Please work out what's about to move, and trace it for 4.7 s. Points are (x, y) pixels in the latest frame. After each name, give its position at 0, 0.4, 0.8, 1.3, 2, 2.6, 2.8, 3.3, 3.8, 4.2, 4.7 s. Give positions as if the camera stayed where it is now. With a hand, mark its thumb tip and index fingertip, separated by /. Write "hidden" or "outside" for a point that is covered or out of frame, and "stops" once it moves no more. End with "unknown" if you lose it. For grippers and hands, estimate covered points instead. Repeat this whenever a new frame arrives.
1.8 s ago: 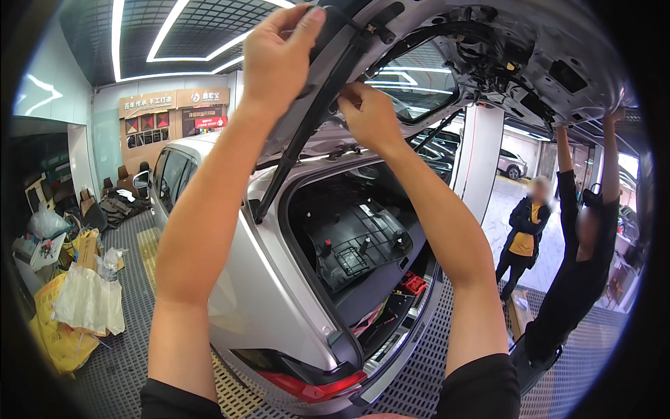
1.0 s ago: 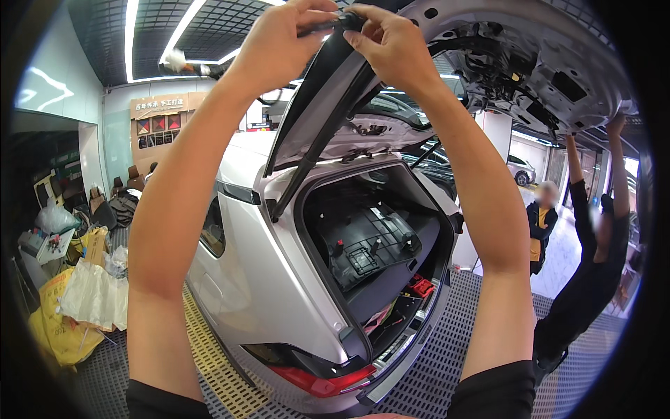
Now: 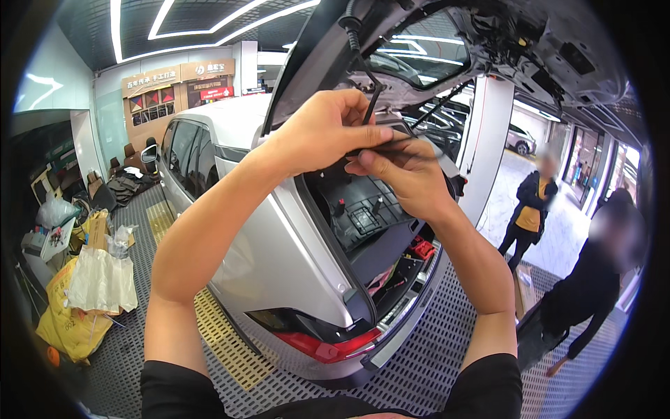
black cable with rubber grommet and white connector: (372, 110) (399, 152) (389, 154) (391, 154) (381, 149) (380, 144) (378, 144) (381, 138) (371, 126) (380, 143) (387, 196)
left hand: (385, 132)/(373, 131) (394, 169)/(397, 160) (382, 170)/(388, 161) (382, 170)/(385, 161) (375, 157)/(380, 149) (378, 163)/(380, 155) (374, 160)/(372, 154) (380, 154)/(380, 154) (379, 140)/(382, 142) (376, 161)/(383, 160) (372, 168)/(381, 157)
right hand: (364, 158)/(358, 141) (414, 153)/(402, 154) (398, 180)/(394, 169) (404, 163)/(409, 161) (390, 169)/(383, 171) (384, 167)/(377, 167) (386, 161)/(384, 159) (399, 161)/(403, 146) (401, 154)/(404, 148) (426, 160)/(429, 148) (446, 170)/(434, 179)

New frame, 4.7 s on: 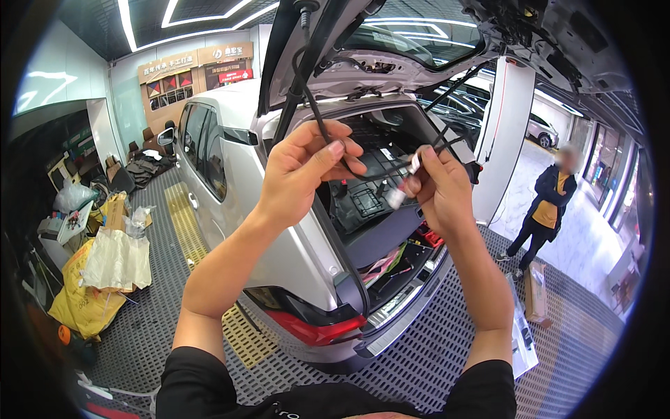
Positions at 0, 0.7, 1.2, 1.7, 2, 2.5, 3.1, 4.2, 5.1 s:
black cable with rubber grommet and white connector: (356, 174) (284, 93) outside outside (405, 66) (376, 29) (361, 35) (313, 58) (313, 59)
left hand: (333, 143)/(346, 131) (270, 48)/(279, 47) outside outside (139, 38)/(169, 10) (267, 30)/(264, 28) (261, 13)/(253, 3) outside outside
right hand: (428, 148)/(416, 157) (498, 150)/(495, 138) outside outside outside outside outside outside outside

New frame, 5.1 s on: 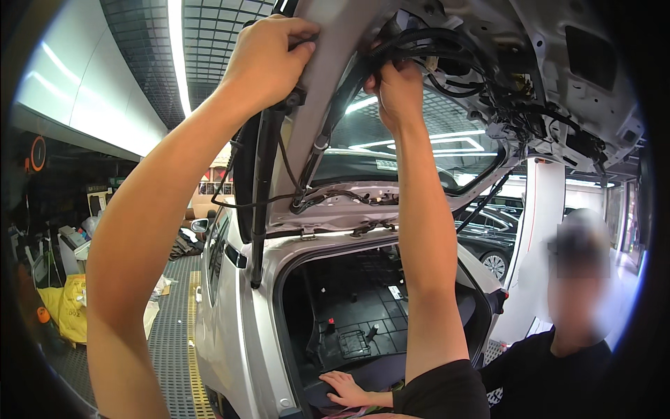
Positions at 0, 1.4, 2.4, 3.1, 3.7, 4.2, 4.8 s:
black cable with rubber grommet and white connector: (246, 205) (408, 72) (425, 94) (454, 111) (459, 123) (442, 130) (479, 132)
left hand: (304, 44)/(309, 28) (314, 45)/(301, 39) (241, 73)/(209, 118) (297, 31)/(298, 34) (278, 63)/(267, 40) (296, 44)/(291, 23) (295, 49)/(284, 37)
right hand: (378, 53)/(370, 53) (427, 90)/(426, 102) (475, 149)/(467, 163) (531, 203)/(525, 217) (525, 230)/(522, 240) (494, 255)/(491, 265) (460, 263)/(472, 230)

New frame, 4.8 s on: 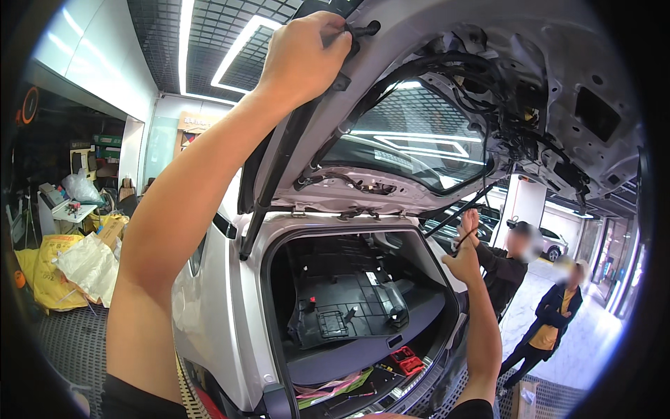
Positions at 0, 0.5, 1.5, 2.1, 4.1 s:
black cable with rubber grommet and white connector: (485, 147) (434, 135) (453, 169) (409, 177) (409, 191)
left hand: (350, 39)/(338, 23) (362, 41)/(346, 21) (356, 39)/(352, 28) (323, 34)/(333, 33) (312, 76)/(321, 70)
right hand: (444, 258)/(458, 230) (507, 149)/(496, 146) (461, 89)/(470, 93) (347, 41)/(343, 20) (351, 49)/(360, 49)

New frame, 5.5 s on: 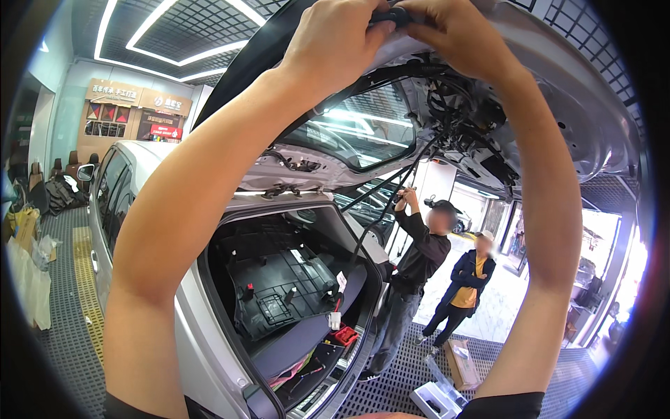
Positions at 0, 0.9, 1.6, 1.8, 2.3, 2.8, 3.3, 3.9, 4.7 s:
black cable with rubber grommet and white connector: (403, 180) (401, 176) (410, 169) (407, 168) (376, 201) (383, 198) (398, 166) (396, 157) (384, 157)
left hand: (393, 29)/(386, 10) (383, 25)/(373, 18) (382, 14)/(370, 24) (378, 11)/(370, 24) (376, 27)/(366, 24) (372, 28)/(364, 24) (353, 32)/(343, 28) (357, 24)/(341, 27) (353, 29)/(340, 40)
right hand: (408, 32)/(397, 14) (391, 29)/(388, 9) (392, 24)/outside (399, 39)/(403, 28) (390, 32)/(391, 28) (381, 30)/(379, 31) (406, 35)/(416, 36) (362, 38)/(354, 12) (371, 44)/(377, 33)

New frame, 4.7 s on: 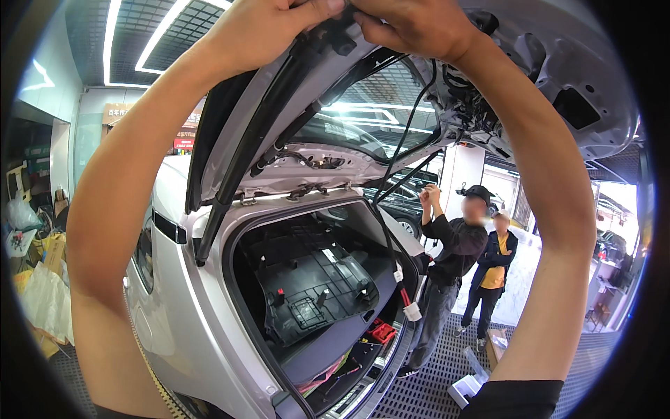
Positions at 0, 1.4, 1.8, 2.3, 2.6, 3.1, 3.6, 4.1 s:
black cable with rubber grommet and white connector: (401, 145) (402, 135) (408, 148) (402, 174) (404, 165) (401, 158) (404, 157) (407, 153)
left hand: (339, 5)/(330, 20) (341, 34)/(333, 32) (354, 30)/(341, 16) (353, 48)/(345, 35) (347, 51)/(340, 36) (349, 50)/(348, 34) (352, 42)/(341, 32) outside/(346, 5)
right hand: (364, 18)/(367, 4) (379, 39)/(362, 14) (390, 36)/(393, 11) (385, 40)/(386, 40) (376, 46)/(384, 47) (377, 42)/(397, 39) (382, 32)/(388, 25) (400, 13)/outside

